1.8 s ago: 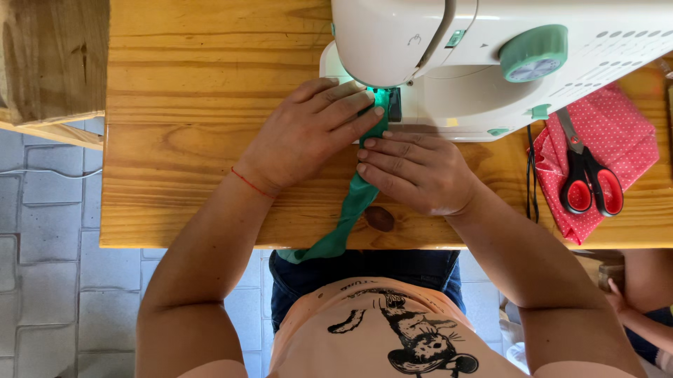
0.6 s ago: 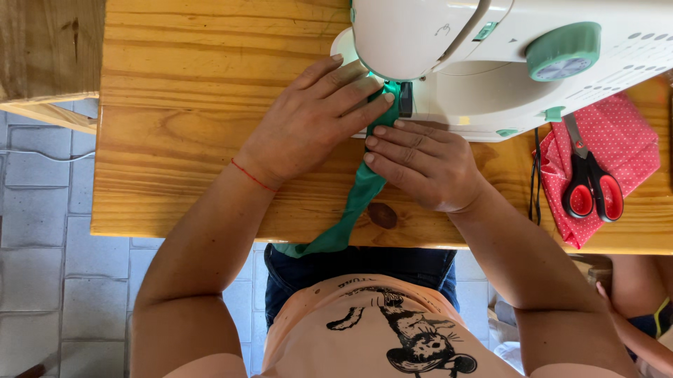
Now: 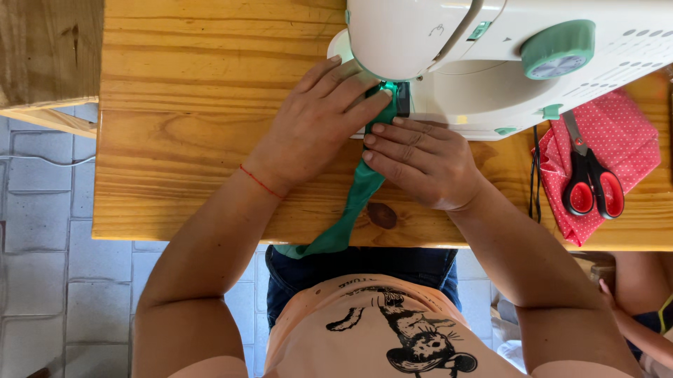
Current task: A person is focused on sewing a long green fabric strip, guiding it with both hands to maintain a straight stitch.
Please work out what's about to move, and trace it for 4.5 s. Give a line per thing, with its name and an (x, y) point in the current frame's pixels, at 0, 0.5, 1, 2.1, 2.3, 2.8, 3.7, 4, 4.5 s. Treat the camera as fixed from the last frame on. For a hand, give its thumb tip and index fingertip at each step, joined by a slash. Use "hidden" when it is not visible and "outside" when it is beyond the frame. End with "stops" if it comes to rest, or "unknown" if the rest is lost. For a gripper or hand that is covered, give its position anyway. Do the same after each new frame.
left hand: (361, 109)/(384, 99) (362, 109)/(390, 93) (358, 108)/(386, 98) (358, 109)/(387, 94) (355, 106)/(385, 93) (352, 103)/(386, 90) (349, 218)/(347, 226) (329, 225)/(337, 224) (345, 235)/(338, 240)

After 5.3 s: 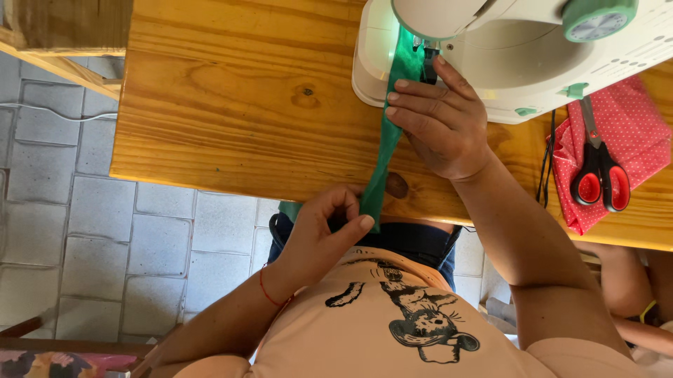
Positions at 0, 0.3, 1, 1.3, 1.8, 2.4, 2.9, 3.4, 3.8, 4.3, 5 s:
long green fabric strip: (388, 140) (385, 136) (403, 130) (401, 131) (401, 133) (388, 134) (390, 142) (391, 143) (390, 135) (390, 134) (397, 141)
left hand: (372, 218)/(351, 226) (354, 194)/(356, 198) (404, 172)/(396, 184) (395, 180)/(392, 190) (392, 186)/(393, 194) (382, 192)/(382, 194) (390, 192)/(365, 205) (379, 200)/(361, 217) (362, 209)/(369, 213) (382, 220)/(390, 213) (407, 230)/(414, 222)
right hand: (401, 115)/(389, 115) (409, 114)/(391, 113) (417, 99)/(401, 92) (425, 103)/(406, 101) (418, 120)/(411, 124) (401, 134)/(397, 138) (407, 134)/(389, 127) (398, 125)/(389, 123) (409, 120)/(401, 126) (408, 109)/(420, 100) (413, 113)/(394, 119)

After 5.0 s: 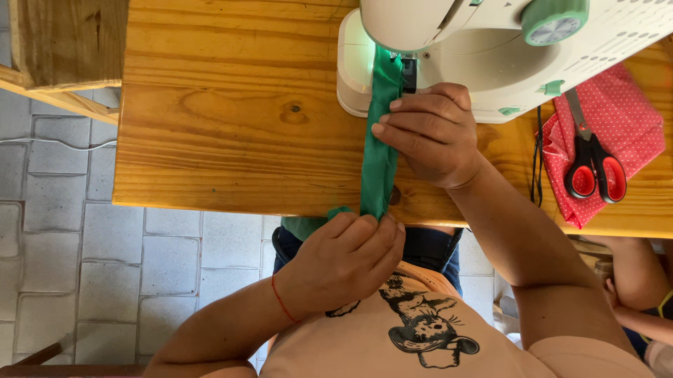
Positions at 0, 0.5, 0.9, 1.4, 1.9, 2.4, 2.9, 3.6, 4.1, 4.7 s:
left hand: (396, 238)/(402, 230) (378, 225)/(388, 197) (363, 220)/(377, 191) (370, 216)/(368, 211) (358, 155)/(367, 138) (397, 94)/(405, 81) (388, 96)/(400, 83) (387, 99)/(402, 83) (387, 95)/(400, 80) (385, 91)/(400, 77)
right hand: (392, 124)/(375, 131) (400, 126)/(389, 130) (402, 126)/(391, 134) (394, 131)/(385, 137) (383, 138)/(382, 143) (400, 129)/(384, 136) (396, 138)/(381, 144) (394, 139)/(377, 140) stops

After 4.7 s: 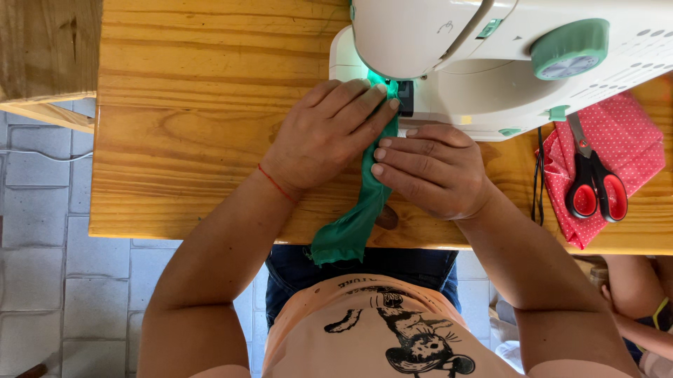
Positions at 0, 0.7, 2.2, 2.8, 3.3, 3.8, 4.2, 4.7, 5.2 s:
right hand: (389, 173)/(369, 172) (385, 171)/(370, 174) (384, 177)/(369, 176) (384, 171)/(370, 173) (384, 170)/(372, 174) (386, 168)/(373, 170) (384, 168)/(370, 171) (397, 152)/(394, 156) (383, 138)/(389, 148)

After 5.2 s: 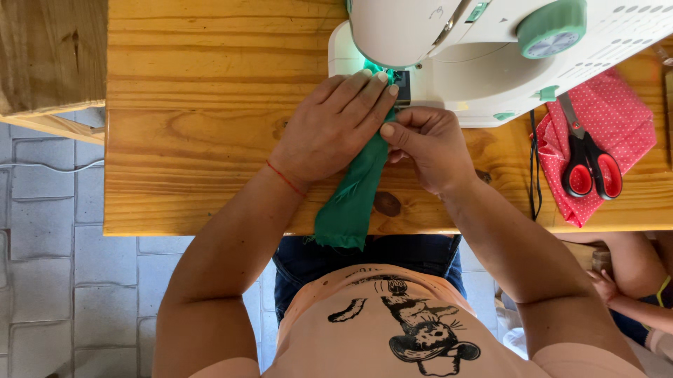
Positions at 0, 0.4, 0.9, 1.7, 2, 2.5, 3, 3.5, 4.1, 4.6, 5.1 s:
long green fabric strip: (367, 168) (367, 169) (368, 167) (370, 164) (370, 163) (370, 161) (370, 159) (372, 159) (378, 167) (379, 169) (394, 165)
left hand: (380, 109)/(394, 89) (383, 120)/(398, 97) (383, 120)/(396, 97) (384, 116)/(398, 90) (385, 113)/(398, 89) (385, 111)/(398, 87) (383, 105)/(395, 85) (382, 103)/(398, 88) (390, 129)/(389, 127) (391, 130)/(392, 127) (393, 148)/(398, 134)
right hand: (383, 128)/(389, 137) (378, 144)/(384, 143) (378, 146)/(383, 145) (381, 140)/(385, 137) (381, 137)/(387, 132) (383, 135)/(388, 128) (388, 134)/(402, 114) (415, 104)/(397, 85) (402, 104)/(393, 89) (399, 104)/(378, 100) (387, 129)/(371, 122)

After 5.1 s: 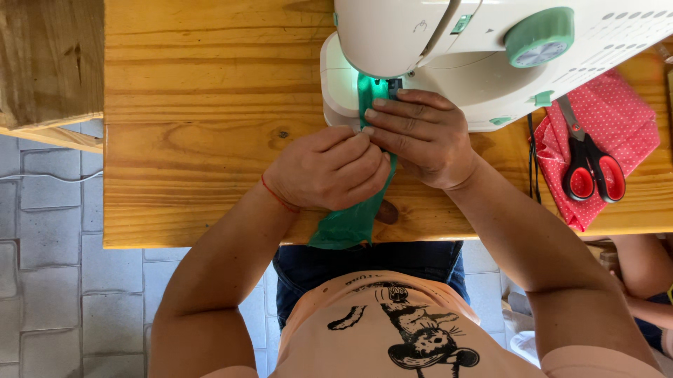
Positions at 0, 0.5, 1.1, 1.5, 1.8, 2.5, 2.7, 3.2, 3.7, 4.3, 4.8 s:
long green fabric strip: (387, 174) (374, 171) (372, 170) (373, 168) (373, 168) (370, 165) (370, 165) (370, 164) (368, 165) (385, 169) (379, 153)
left hand: (385, 158)/(390, 143) (373, 123)/(387, 95) (363, 108)/(382, 100) (360, 105)/(381, 96) (360, 103)/(380, 95) (361, 101)/(381, 90) (361, 102)/(382, 89) (359, 100)/(387, 85) (356, 101)/(377, 91) (369, 176)/(381, 158) (378, 194)/(389, 179)
right hand: (379, 139)/(363, 132) (391, 154)/(364, 148) (381, 150)/(370, 147) (380, 146)/(369, 145) (380, 145)/(368, 144) (380, 142)/(368, 142) (381, 142)/(368, 142) (383, 140)/(368, 138) (383, 146)/(370, 144) (389, 144)/(373, 139) (395, 133)/(375, 127)

